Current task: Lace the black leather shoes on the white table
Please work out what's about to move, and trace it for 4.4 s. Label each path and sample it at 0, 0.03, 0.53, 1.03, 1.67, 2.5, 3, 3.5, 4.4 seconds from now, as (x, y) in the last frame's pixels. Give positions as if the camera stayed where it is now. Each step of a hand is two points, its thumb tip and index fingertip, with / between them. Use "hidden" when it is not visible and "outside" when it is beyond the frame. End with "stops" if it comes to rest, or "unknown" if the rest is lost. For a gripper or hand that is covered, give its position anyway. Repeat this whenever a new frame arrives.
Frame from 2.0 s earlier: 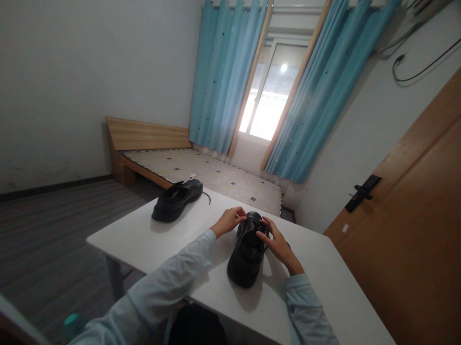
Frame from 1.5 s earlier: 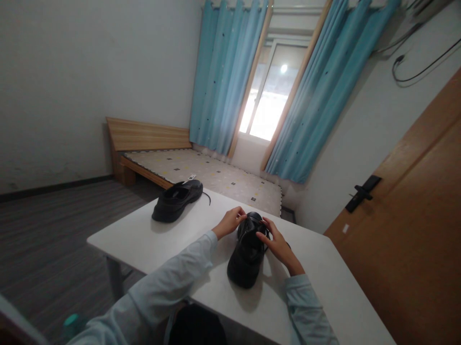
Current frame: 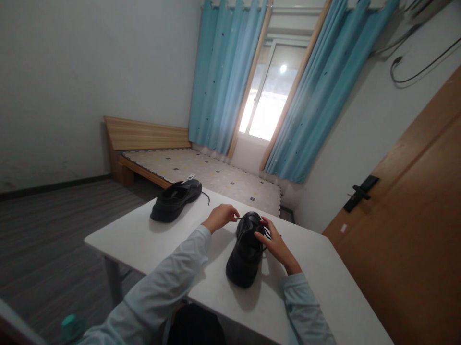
black shoelace: (246, 219) (246, 219) (239, 209) (242, 207) (244, 204) (228, 199) (227, 206) (246, 217) (238, 214)
left hand: (236, 220)/(239, 218) (235, 220)/(237, 219) (230, 203)/(229, 205) (232, 197)/(231, 200) (236, 195)/(233, 198) (213, 181)/(213, 184) (225, 186)/(226, 184) (246, 217)/(250, 215) (240, 214)/(239, 218)

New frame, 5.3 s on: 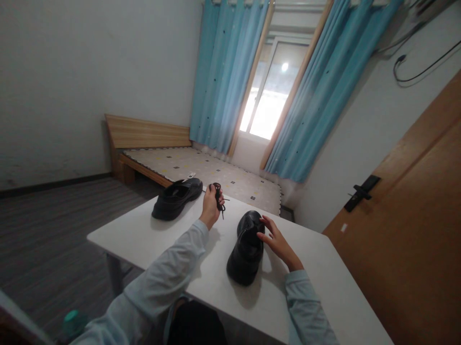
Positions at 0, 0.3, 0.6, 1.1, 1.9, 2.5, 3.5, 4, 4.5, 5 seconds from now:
black shoelace: (218, 196) (229, 195) (243, 202) (232, 217) (217, 191) (213, 201) stops
left hand: (215, 183)/(218, 187) (231, 187)/(235, 188) (250, 206)/(251, 207) (232, 218)/(235, 220) (219, 192)/(225, 191) (234, 207)/(234, 203) unknown

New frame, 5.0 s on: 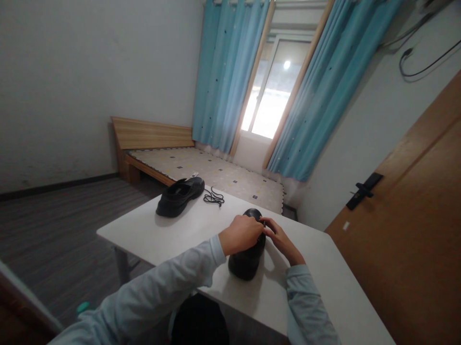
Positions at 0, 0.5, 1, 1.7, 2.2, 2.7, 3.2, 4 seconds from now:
gray insole: hidden hidden hidden (255, 250) (243, 247) (245, 252) (221, 263) (212, 205)
left hand: (256, 232)/(257, 233) (259, 240)/(258, 237) (265, 233)/(268, 228) (246, 256)/(244, 255) (255, 225)/(254, 230) (241, 240)/(249, 233) (229, 233)/(233, 227) (206, 209)/(208, 202)

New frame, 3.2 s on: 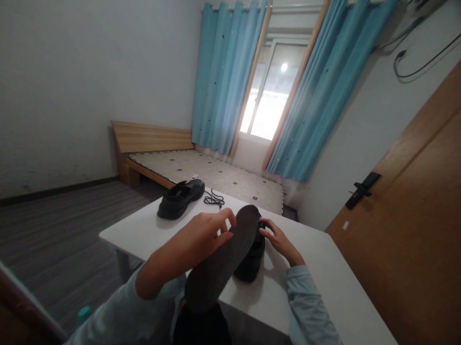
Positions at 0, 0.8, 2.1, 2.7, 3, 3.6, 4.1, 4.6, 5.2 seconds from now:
black leather shoe: (250, 247) (248, 246) (250, 244) (240, 235) (235, 215) (207, 207) stops
gray insole: (223, 259) (213, 207) stops
left hand: (230, 233)/(234, 227) (207, 211)/(209, 204) (253, 269)/(258, 255) (230, 242)/(243, 230) (222, 224)/(236, 216) (199, 218)/(210, 207) (206, 214)/(210, 206) (252, 242)/(256, 239) (249, 241)/(252, 244)
right hand: (261, 229)/(258, 221) (260, 230)/(258, 221) (266, 223)/(264, 222) (266, 228)/(262, 225) (265, 231)/(261, 227) (265, 232)/(261, 228) (263, 233)/(260, 230) (262, 231)/(259, 230) (263, 231)/(261, 234)

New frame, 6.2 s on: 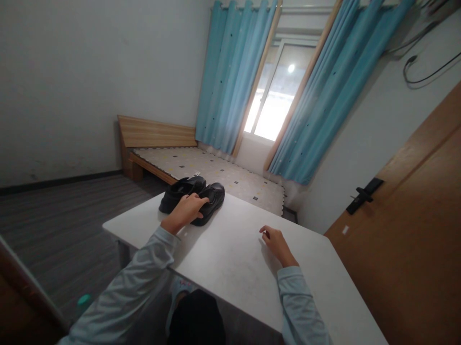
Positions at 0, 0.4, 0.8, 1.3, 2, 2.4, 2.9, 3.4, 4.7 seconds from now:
black leather shoe: (207, 204) (207, 203) (216, 203) (243, 222) (248, 237) (248, 238) (249, 239) (249, 240) (254, 246)
gray insole: (202, 197) (202, 197) (202, 197) (202, 197) (202, 197) (202, 197) (206, 198) (207, 199) (260, 218)
left hand: (200, 214)/(209, 203) (201, 212)/(210, 201) (213, 213)/(222, 205) (240, 238)/(250, 230) (255, 254)/(258, 245) (247, 243)/(253, 238) (220, 195)/(222, 193) (213, 204)/(210, 194) (264, 230)/(263, 212)
right hand: (265, 234)/(259, 233) (264, 235)/(258, 233) (263, 234)/(258, 233) (267, 229)/(263, 226) (267, 222)/(264, 223) (265, 220)/(264, 223) (261, 224)/(262, 217) (261, 225)/(261, 218) (273, 217)/(268, 220)

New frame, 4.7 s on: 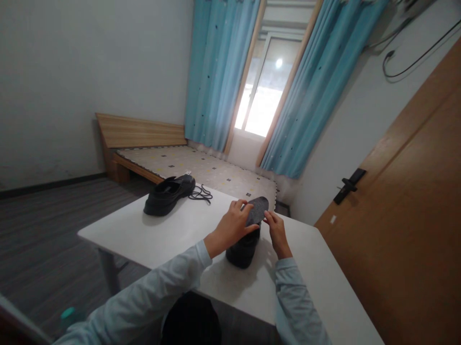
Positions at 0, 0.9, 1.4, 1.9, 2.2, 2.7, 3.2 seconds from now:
black leather shoe: (243, 241) (243, 241) (243, 241) (254, 236) (249, 235) (250, 237) (251, 239)
gray insole: (251, 216) (239, 244) (244, 259) (218, 271) (218, 257) (219, 260) (223, 259)
left hand: (257, 226)/(255, 208) (249, 202)/(260, 200) (244, 206)/(250, 210) (245, 225)/(255, 231) (246, 229)/(253, 234) (246, 229)/(255, 235) (248, 229)/(257, 232)
right hand: (265, 212)/(261, 215) (258, 218)/(254, 220) (260, 216)/(253, 217) (253, 227)/(253, 219) (248, 229)/(251, 224) (248, 223)/(249, 222) (253, 224)/(251, 224)

